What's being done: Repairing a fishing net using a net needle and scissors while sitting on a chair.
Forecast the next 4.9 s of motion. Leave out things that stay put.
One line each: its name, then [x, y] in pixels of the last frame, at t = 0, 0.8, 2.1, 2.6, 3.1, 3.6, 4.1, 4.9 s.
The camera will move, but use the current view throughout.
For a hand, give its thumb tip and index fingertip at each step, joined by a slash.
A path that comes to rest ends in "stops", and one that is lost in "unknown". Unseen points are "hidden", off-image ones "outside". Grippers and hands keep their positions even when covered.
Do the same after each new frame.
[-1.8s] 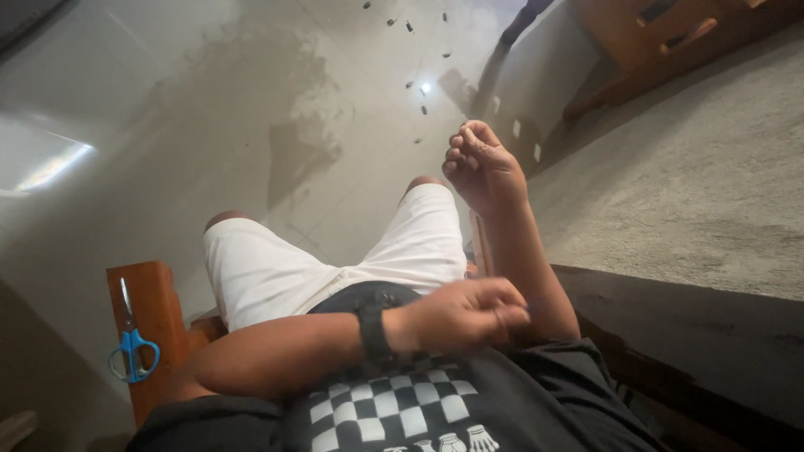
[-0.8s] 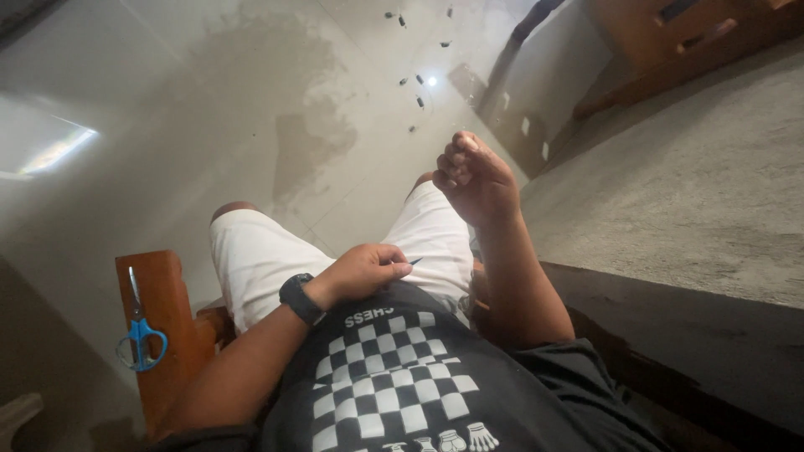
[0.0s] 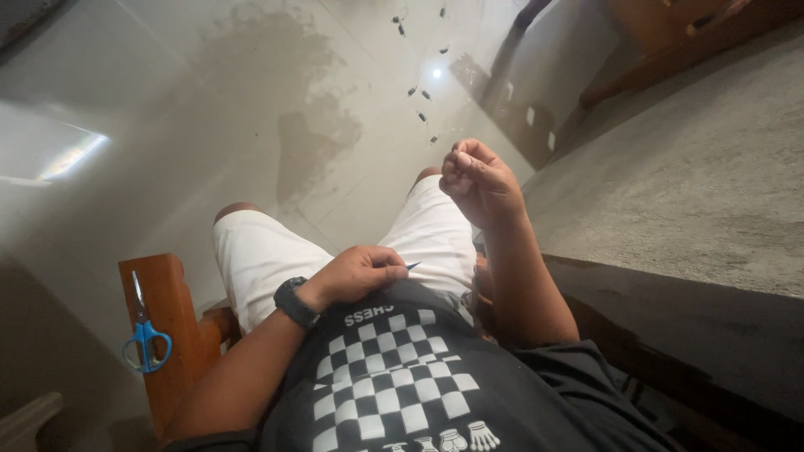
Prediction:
blue net needle: [410, 267] [542, 170] [489, 332] [349, 143] [377, 148] [363, 250] [322, 312] [247, 320]
clear fishing net with weights: [445, 88] [475, 38] [481, 74] [452, 51] [440, 25] [426, 40] [410, 52] [410, 67]
left hand: [403, 269]/[406, 272] [546, 161]/[549, 158] [485, 333]/[485, 325] [360, 147]/[359, 141] [383, 149]/[379, 142] [369, 252]/[368, 241] [344, 318]/[347, 311] [242, 318]/[252, 315]
right hand: [460, 159]/[459, 152] [546, 170]/[552, 172] [508, 141]/[505, 139] [510, 91]/[510, 85] [506, 45]/[498, 52] [480, 46]/[477, 55] [444, 66]/[450, 66] [442, 103]/[440, 90]

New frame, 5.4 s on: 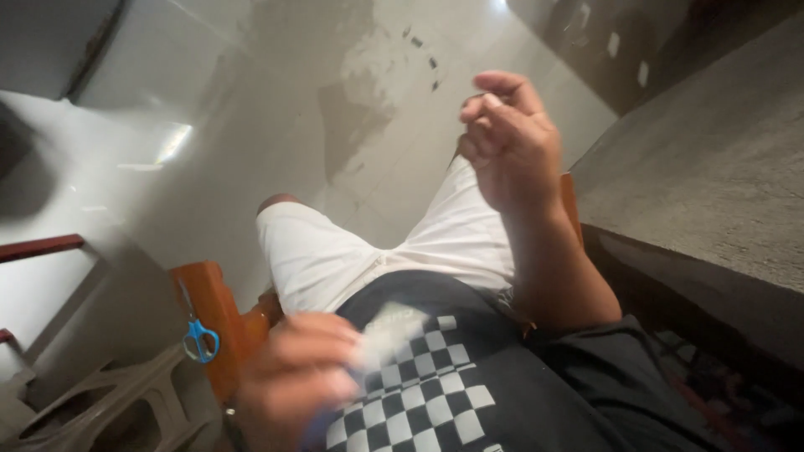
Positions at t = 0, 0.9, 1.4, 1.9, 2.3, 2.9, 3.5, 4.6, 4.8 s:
blue-handled scissors: [195, 326] [195, 326] [195, 326] [195, 326] [195, 326] [191, 324] [207, 333] [185, 259] [275, 210]
clear fishing net with weights: [437, 70] [432, 96] [442, 94] [418, 95] [394, 105] [424, 102] [405, 91] [444, 79] [430, 82]
left hand: [339, 385]/[351, 385] [441, 153]/[449, 156] [410, 168]/[433, 174] [419, 183]/[417, 189] [403, 157]/[402, 165] [232, 326]/[202, 317] [229, 352]/[224, 361] [200, 276]/[186, 262] [252, 240]/[244, 205]
right hand: [484, 105]/[479, 88] [486, 164]/[458, 148] [480, 171]/[456, 154] [448, 160]/[438, 141] [422, 166]/[413, 164] [442, 184]/[427, 180] [428, 169]/[415, 163] [458, 153]/[435, 132] [462, 158]/[439, 138]

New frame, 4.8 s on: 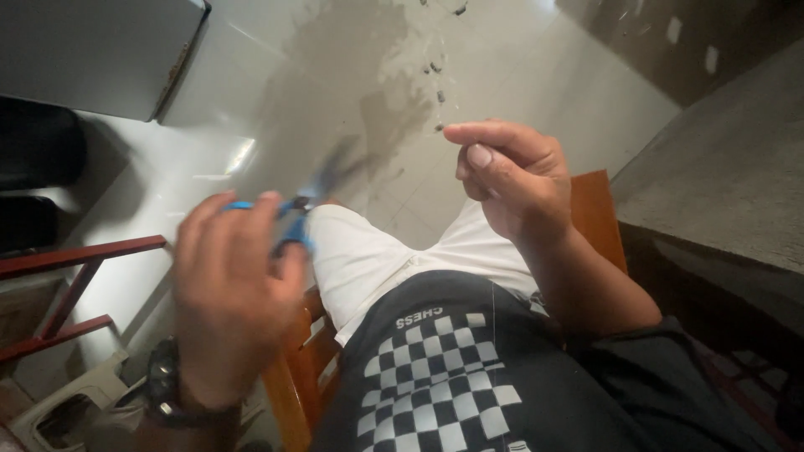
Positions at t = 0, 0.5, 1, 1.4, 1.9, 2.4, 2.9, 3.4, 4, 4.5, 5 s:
blue-handled scissors: [301, 205] [392, 208] [396, 210] [382, 254] [260, 260] [259, 297] [257, 340] stops
blue net needle: hidden hidden hidden hidden hidden hidden hidden [347, 324] [428, 261] [466, 416] outside
clear fishing net with weights: [441, 82] [462, 83] [452, 86] [442, 30] outside outside [406, 62] [496, 47] [587, 14] [551, 26] [528, 12]
left hand: [283, 232]/[274, 200] [363, 226]/[361, 201] [363, 228]/[367, 202] [363, 269]/[363, 239] [281, 271]/[263, 250] unknown
right hand: [475, 153]/[452, 135] [474, 164]/[456, 138] [471, 164]/[453, 141] [457, 178]/[439, 156] [489, 174]/[467, 157] [493, 153]/[472, 134] [492, 145]/[469, 152] [584, 93]/[581, 93] [736, 110]/[713, 101] [667, 77]/[659, 77] [605, 62]/[584, 62]

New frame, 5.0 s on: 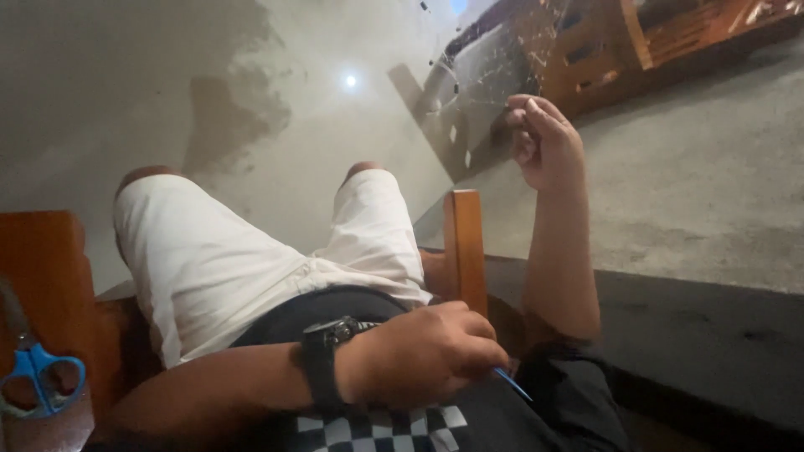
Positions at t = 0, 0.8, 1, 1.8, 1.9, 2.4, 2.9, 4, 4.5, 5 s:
blue net needle: [507, 379] [389, 128] [407, 147] [209, 326] [213, 326] [212, 305] [201, 291] [280, 215] [427, 197] [493, 192]
clear fishing net with weights: [490, 60] [492, 101] [494, 104] [322, 135] [319, 136] [339, 139] [315, 133] [361, 116] [467, 103] [499, 106]
left hand: [492, 370]/[511, 372] [415, 118]/[413, 146] [445, 124]/[437, 133] [250, 285]/[229, 290] [250, 284]/[233, 290] [234, 269]/[224, 275] [223, 256]/[212, 263] [316, 194]/[300, 200] [430, 204]/[442, 185] [491, 199]/[494, 182]
right hand: [530, 109]/[513, 106] [553, 149]/[538, 141] [548, 155]/[533, 147] [371, 156]/[357, 169] [378, 168]/[363, 180] [412, 191]/[401, 200] [396, 197]/[373, 189] [451, 191]/[439, 186] [514, 182]/[504, 176] [543, 193]/[532, 186]

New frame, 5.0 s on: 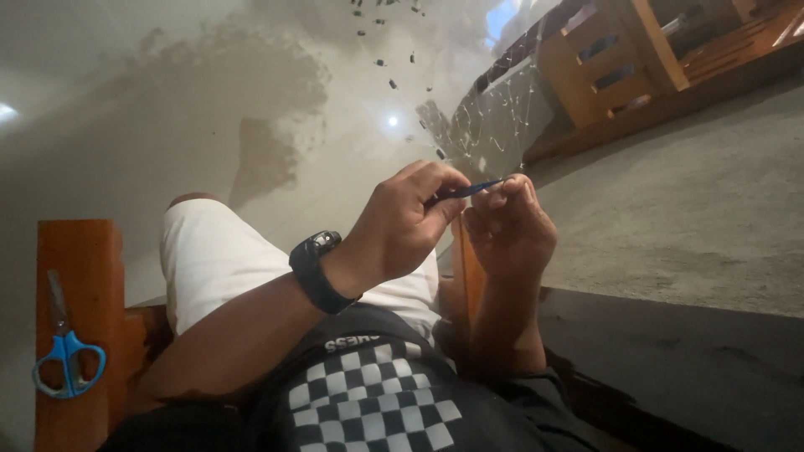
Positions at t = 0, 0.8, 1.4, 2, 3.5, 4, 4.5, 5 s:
blue net needle: [465, 191] [348, 294] [381, 234] [390, 277] [388, 311] [370, 282] [324, 242] [382, 214]
clear fishing net with weights: [477, 113] [431, 102] [450, 102] [444, 125] [476, 141] [472, 137] [456, 135] [451, 135]
left hand: [462, 197]/[467, 181] [383, 283]/[403, 271] [395, 245]/[397, 220] [398, 271]/[404, 250] [422, 317]/[431, 318] [398, 280]/[406, 273] [348, 236]/[356, 219] [390, 227]/[401, 190]
right hand: [527, 196]/[512, 189] [460, 169]/[450, 166] [497, 172]/[488, 174] [451, 196]/[468, 193] [482, 275]/[467, 265] [487, 244]/[490, 235] [473, 239]/[483, 234] [492, 238]/[491, 233]

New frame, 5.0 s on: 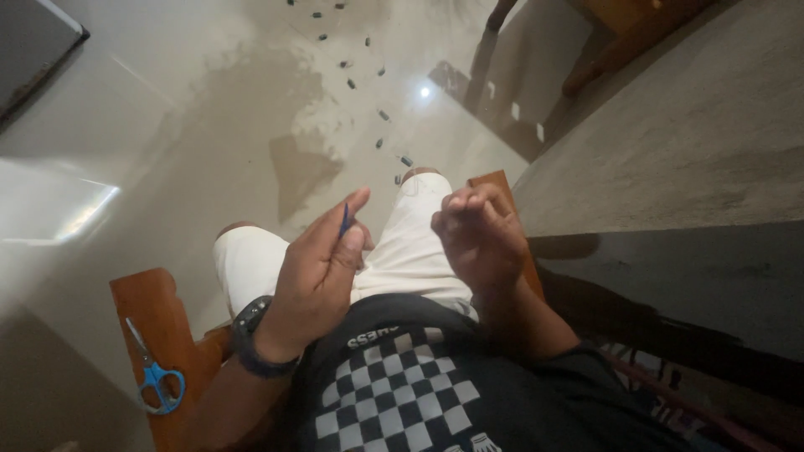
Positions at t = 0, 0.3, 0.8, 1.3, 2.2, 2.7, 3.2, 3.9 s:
blue net needle: [345, 221] [355, 224] [447, 181] [438, 194] [420, 269] [314, 182] [384, 177] [402, 236]
clear fishing net with weights: [408, 116] [424, 113] [431, 107] [390, 88] [403, 114] [403, 110] [417, 104] [423, 94]
left hand: [354, 232]/[362, 191] [360, 237]/[363, 199] [418, 192]/[442, 174] [420, 188]/[435, 175] [422, 225]/[422, 197] [322, 183]/[322, 171] [400, 176]/[388, 198] [402, 237]/[404, 234]
right hand: [485, 210]/[478, 206] [498, 210]/[490, 206] [500, 205]/[495, 204] [452, 195]/[441, 200] [472, 197]/[472, 204] [466, 185]/[461, 188] [472, 168]/[463, 172] [477, 160]/[466, 152]

